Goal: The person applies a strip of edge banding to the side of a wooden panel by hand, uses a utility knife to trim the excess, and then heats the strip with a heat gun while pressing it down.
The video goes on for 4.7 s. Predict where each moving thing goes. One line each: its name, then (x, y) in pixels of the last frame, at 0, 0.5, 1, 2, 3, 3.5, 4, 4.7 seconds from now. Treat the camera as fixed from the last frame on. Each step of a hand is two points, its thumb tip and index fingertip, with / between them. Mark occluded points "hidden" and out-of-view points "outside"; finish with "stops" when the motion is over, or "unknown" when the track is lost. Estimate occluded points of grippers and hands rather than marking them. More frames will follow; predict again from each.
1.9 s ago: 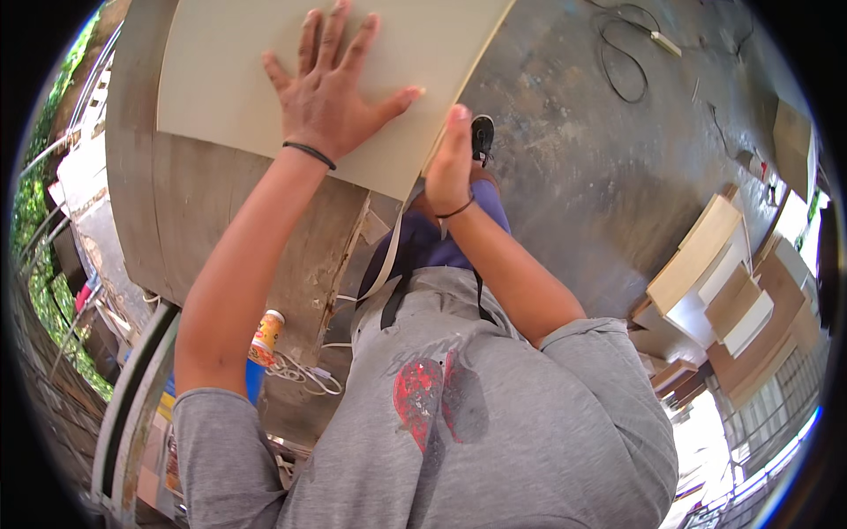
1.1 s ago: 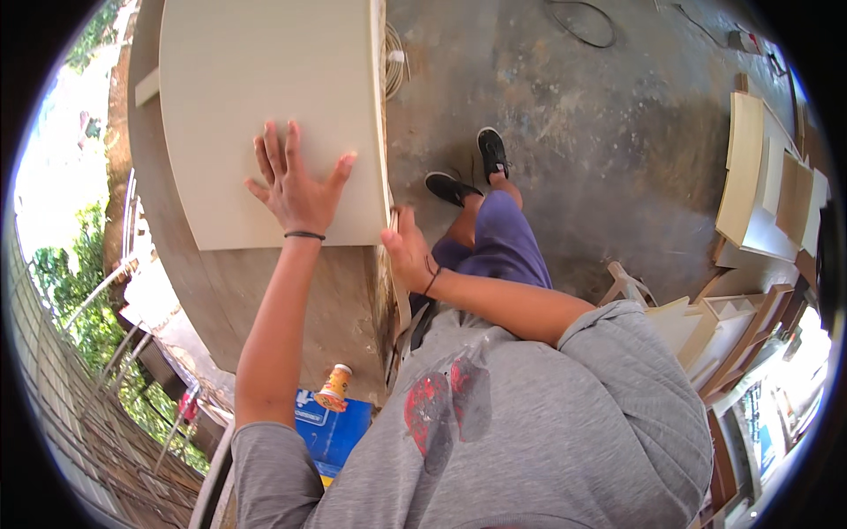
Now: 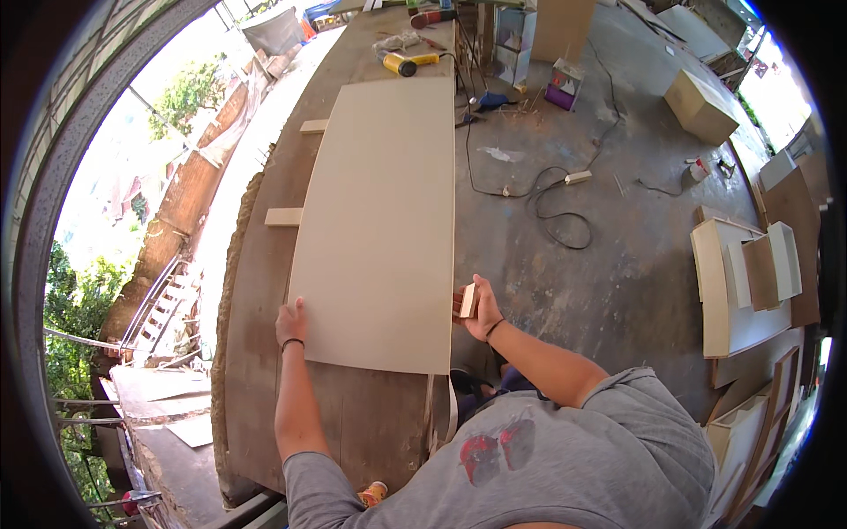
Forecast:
large beige wooden panel: (381, 218) (410, 227) (419, 229) (384, 193) (400, 209) (401, 212) (392, 225) (431, 133)
small wooden block: (468, 300) (495, 275) (542, 273) (452, 141) (418, 120) stops
cream edge banding strip: (451, 403) (451, 403) (451, 403) (451, 403) (451, 403) (451, 403) (519, 218) (525, 282)
left hand: (302, 298)/(290, 310) (320, 307)/(325, 334) (370, 352)/(376, 376) (408, 328)/(422, 325) (436, 280)/(438, 282) (442, 272)/(446, 281) (498, 289)/(515, 299) (484, 147)/(477, 140)
right hand: (475, 276)/(460, 290) (494, 262)/(485, 270) (538, 254)/(532, 261) (446, 145)/(445, 153) (413, 124)/(415, 122) (416, 96)/(412, 92) (492, 145)/(484, 152) (493, 140)/(483, 145)

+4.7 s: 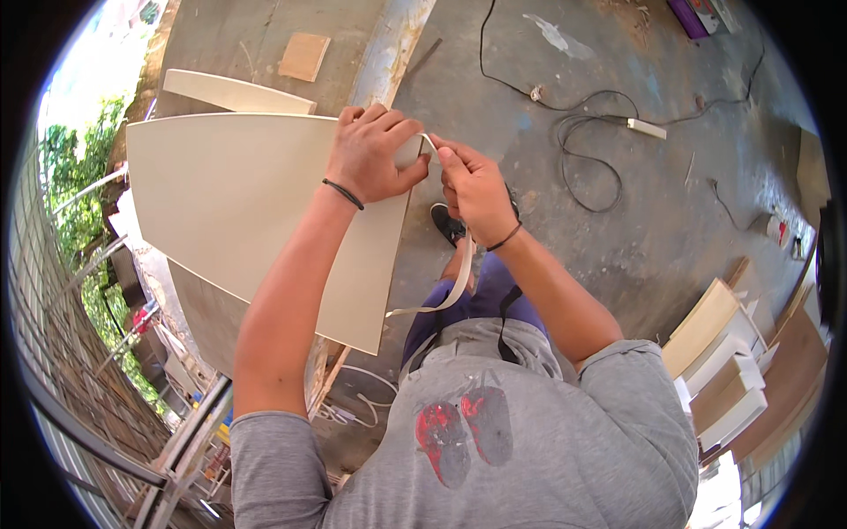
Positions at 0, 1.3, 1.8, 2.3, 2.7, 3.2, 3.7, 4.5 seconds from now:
large beige wooden panel: (265, 205) (254, 214) (255, 214) (252, 213) (251, 214) (253, 216) (303, 233) (300, 226)
cream edge banding strip: (463, 271) (395, 261) (386, 274) (393, 283) (384, 298) (387, 306) (380, 329) (366, 340)
left hand: (423, 157)/(416, 134) (426, 124)/(399, 123) (420, 125)/(402, 117) (421, 125)/(403, 114) (423, 123)/(404, 112) (422, 121)/(400, 115) (422, 91)/(396, 87) (439, 83)/(404, 80)
right hand: (444, 153)/(425, 147) (422, 189)/(410, 166) (407, 203)/(396, 187) (400, 228)/(383, 220) (398, 245)/(383, 237) (392, 259)/(376, 266) (385, 301)/(371, 308) (385, 327)/(371, 339)

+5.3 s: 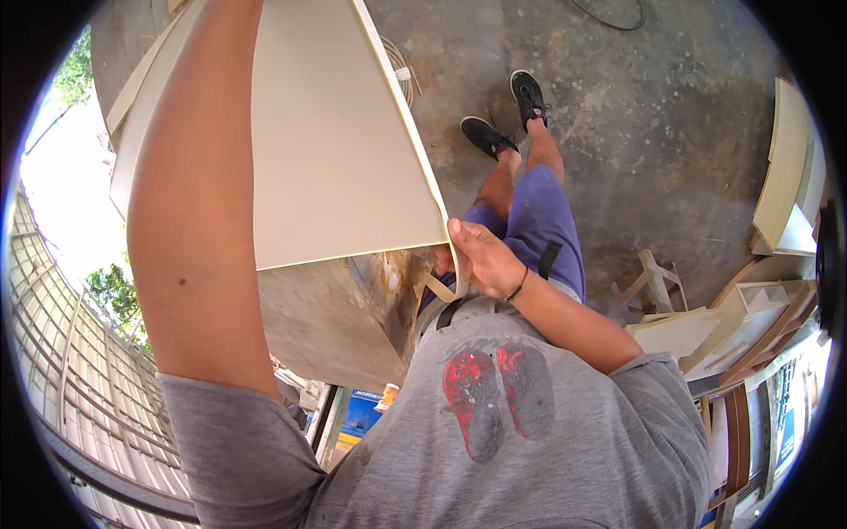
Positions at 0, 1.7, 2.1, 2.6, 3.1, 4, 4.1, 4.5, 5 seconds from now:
large beige wooden panel: (278, 139) (208, 132) (188, 148) (202, 194) (191, 167) (289, 158) stops
cream edge banding strip: (457, 271) (474, 268) (474, 268) (474, 268) (483, 267) (504, 258) (498, 260) (487, 263) (488, 277)
left hand: outside outside outside (466, 217)/(412, 199) (483, 187)/(399, 197) (491, 191)/(478, 217) (492, 191)/(491, 206) (472, 211)/(491, 208) (486, 206)/(500, 212)
right hand: (452, 221)/(424, 239) outside outside outside outside unknown

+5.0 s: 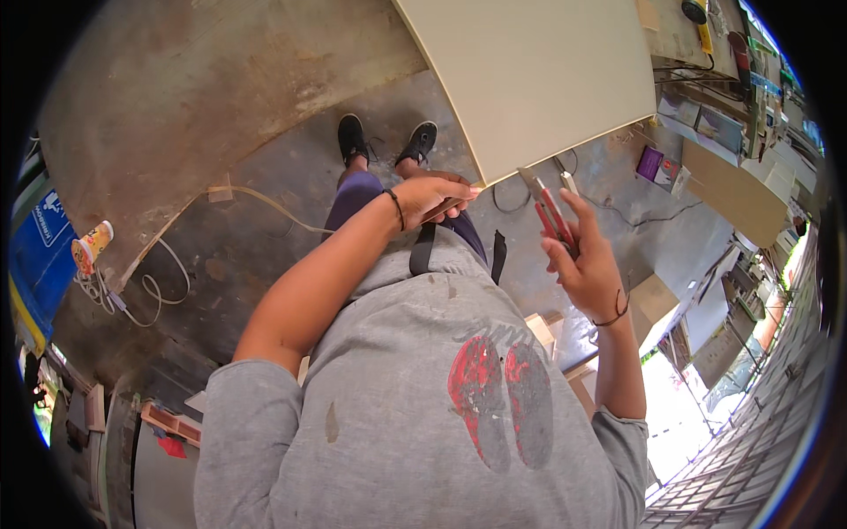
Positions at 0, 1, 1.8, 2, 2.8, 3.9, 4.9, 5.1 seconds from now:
cream edge banding strip: (291, 216) (303, 226) (305, 227) (304, 227) (296, 218) (303, 229) stops
red utility knife: (549, 212) (458, 174) (459, 173) (455, 172) (483, 152) (529, 206) (539, 241) (541, 240)
left hand: (478, 191)/(472, 201) (490, 194)/(492, 199) (492, 192)/(491, 201) (492, 192)/(490, 201) (492, 195)/(489, 201) (472, 180)/(466, 182) (466, 178)/(457, 183) (466, 176)/(456, 185)
right hand: (551, 240)/(558, 198) (527, 218)/(510, 185) (518, 217)/(504, 184) (523, 211)/(510, 187) (536, 209)/(527, 166) (482, 173)/(492, 162) (496, 219)/(496, 200) (497, 219)/(498, 200)

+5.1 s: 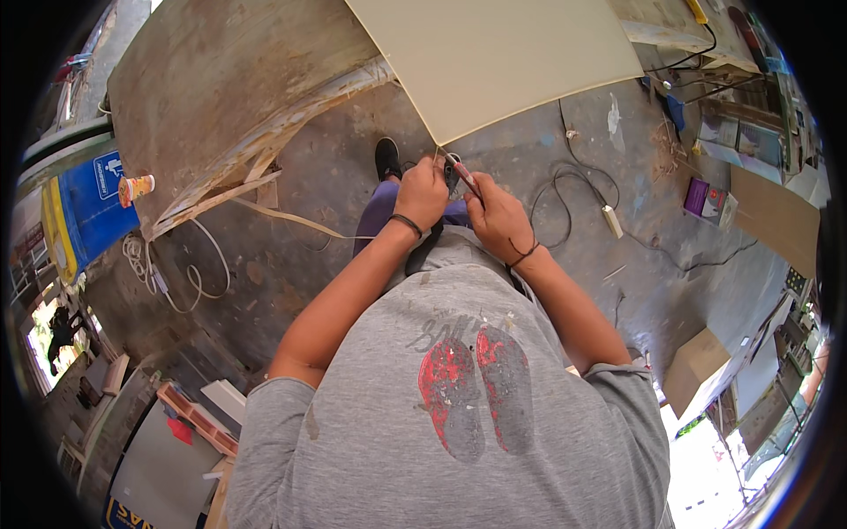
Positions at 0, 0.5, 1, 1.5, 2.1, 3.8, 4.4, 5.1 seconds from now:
large beige wooden panel: (487, 46) (487, 46) (487, 46) (487, 46) (487, 46) (487, 46) outside outside
cream edge banding strip: (311, 225) (307, 224) (304, 221) (294, 227) (262, 207) (250, 220) (278, 185) (278, 185)
red utility knife: (462, 171) (459, 172) (457, 171) (457, 169) (501, 175) (272, 61) (244, 79) (244, 79)
yellow heat gun: (696, 11) (696, 11) (696, 11) (696, 11) (696, 11) (696, 11) (696, 11) outside
left hand: (442, 159)/(438, 172) (441, 162)/(438, 172) (440, 163)/(437, 172) (439, 164)/(436, 170) (228, 187)/(233, 175) (199, 181)/(197, 186) (394, 141)/(392, 133) (382, 162)/(354, 155)
right hand: (470, 197)/(472, 179) (467, 197)/(473, 182) (464, 195)/(472, 185) (463, 194)/(470, 183) (507, 194)/(511, 190) (279, 82)/(284, 53) outside (676, 8)/(684, 4)

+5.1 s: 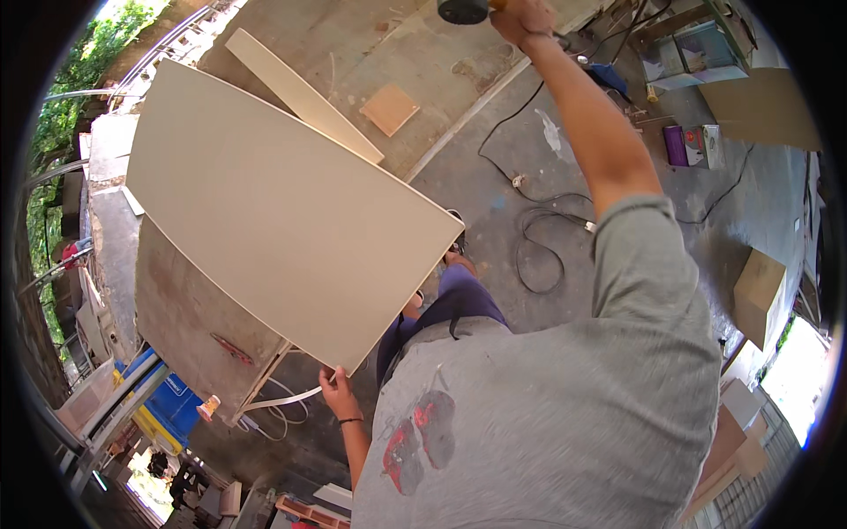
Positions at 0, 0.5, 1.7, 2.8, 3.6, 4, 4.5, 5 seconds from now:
yellow heat gun: (474, 8) (575, 203) (577, 213) (559, 261) (538, 296) (495, 339) (452, 379) (444, 390)
left hand: (337, 368)/(321, 366) (390, 326)/(346, 292) (400, 302)/(369, 262) (387, 316)/(367, 276) (359, 351)/(344, 320) (356, 357)/(345, 327) (339, 355)/(335, 329) (327, 339)/(335, 323)
right hand: (498, 20)/outside (583, 245)/(575, 229) (577, 248)/(575, 241) (546, 291)/(544, 282) (519, 311)/(518, 304) (484, 349)/(485, 341) (447, 389)/(448, 383) (439, 400)/(438, 386)

